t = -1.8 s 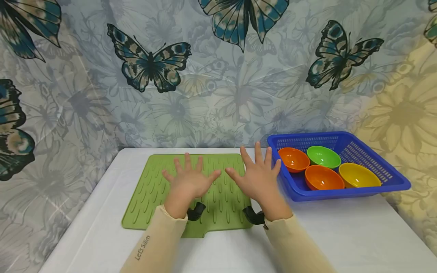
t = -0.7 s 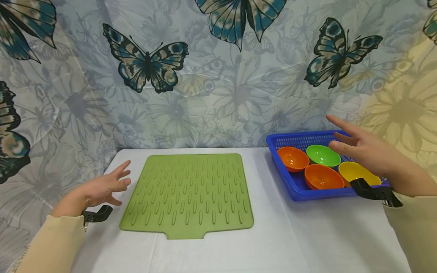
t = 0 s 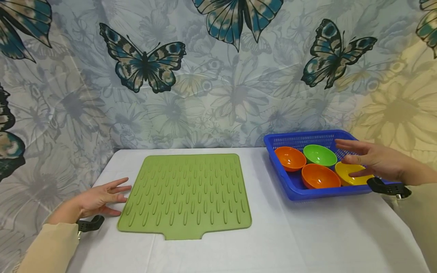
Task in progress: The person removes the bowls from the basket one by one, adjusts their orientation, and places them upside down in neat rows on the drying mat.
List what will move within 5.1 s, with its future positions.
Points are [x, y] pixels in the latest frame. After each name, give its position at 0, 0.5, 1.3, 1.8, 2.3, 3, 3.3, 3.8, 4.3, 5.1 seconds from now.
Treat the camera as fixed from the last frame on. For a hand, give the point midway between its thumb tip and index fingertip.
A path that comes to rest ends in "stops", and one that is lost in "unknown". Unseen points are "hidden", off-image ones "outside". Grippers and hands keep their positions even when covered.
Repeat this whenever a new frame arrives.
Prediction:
orange plastic bowl: [321, 177] [321, 177] [321, 177] [321, 177] [321, 177] [321, 177] [316, 176] [315, 176] [316, 174] [320, 166]
right hand: [346, 151] [345, 158] [337, 162] [333, 167] [334, 173] [333, 174] [332, 174] [328, 175] [330, 173] [336, 166]

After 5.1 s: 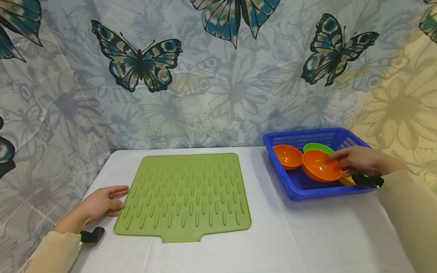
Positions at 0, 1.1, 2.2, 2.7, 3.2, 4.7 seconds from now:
orange plastic bowl: [322, 166] [311, 159] [253, 176] [237, 178] [235, 177] [222, 184]
left hand: [131, 197] [131, 197] [131, 197] [132, 197] [151, 173] [214, 177]
right hand: [337, 165] [329, 157] [272, 172] [257, 174] [255, 173] [246, 165]

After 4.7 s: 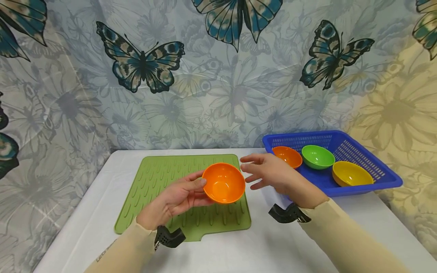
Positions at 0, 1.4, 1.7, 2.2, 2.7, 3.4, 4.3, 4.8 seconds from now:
orange plastic bowl: [223, 184] [227, 180] [228, 186] [229, 192] [230, 187] [225, 187] [213, 183] [186, 168]
left hand: [215, 177] [226, 192] [225, 200] [226, 205] [229, 193] [222, 182] [212, 179] [184, 161]
right hand: [247, 166] [257, 164] [252, 170] [242, 180] [244, 179] [240, 179] [225, 177] [198, 160]

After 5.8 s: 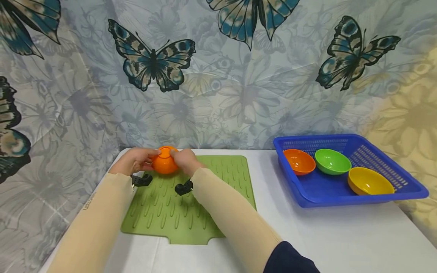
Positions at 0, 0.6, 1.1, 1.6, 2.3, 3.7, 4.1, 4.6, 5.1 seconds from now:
right hand: [181, 153] [177, 155] [176, 156] [176, 157] [179, 152] [275, 143] [317, 139] [336, 145] [333, 152]

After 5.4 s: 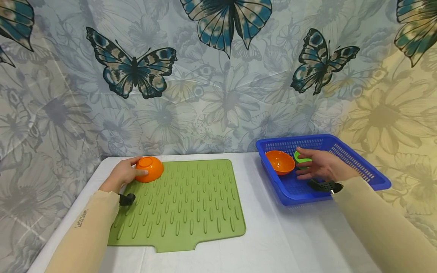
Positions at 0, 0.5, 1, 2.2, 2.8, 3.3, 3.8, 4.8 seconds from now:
orange plastic bowl: [280, 162] [280, 162] [280, 162] [280, 162] [281, 159] [284, 155] [288, 156] [275, 163]
right hand: [305, 153] [303, 155] [300, 156] [295, 160] [298, 158] [303, 154] [306, 153] [292, 157]

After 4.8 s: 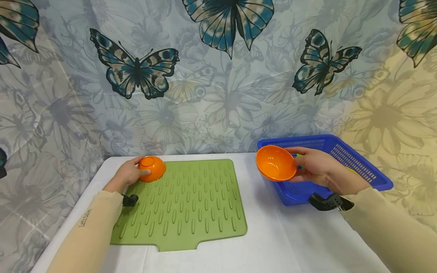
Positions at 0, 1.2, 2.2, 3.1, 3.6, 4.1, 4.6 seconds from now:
orange plastic bowl: [277, 163] [252, 187] [234, 197] [226, 192] [229, 204] [231, 209] [228, 201]
left hand: [152, 164] [203, 176] [224, 192] [222, 197] [226, 208] [229, 211] [221, 193]
right hand: [294, 157] [269, 176] [252, 182] [256, 178] [247, 193] [245, 199] [244, 193]

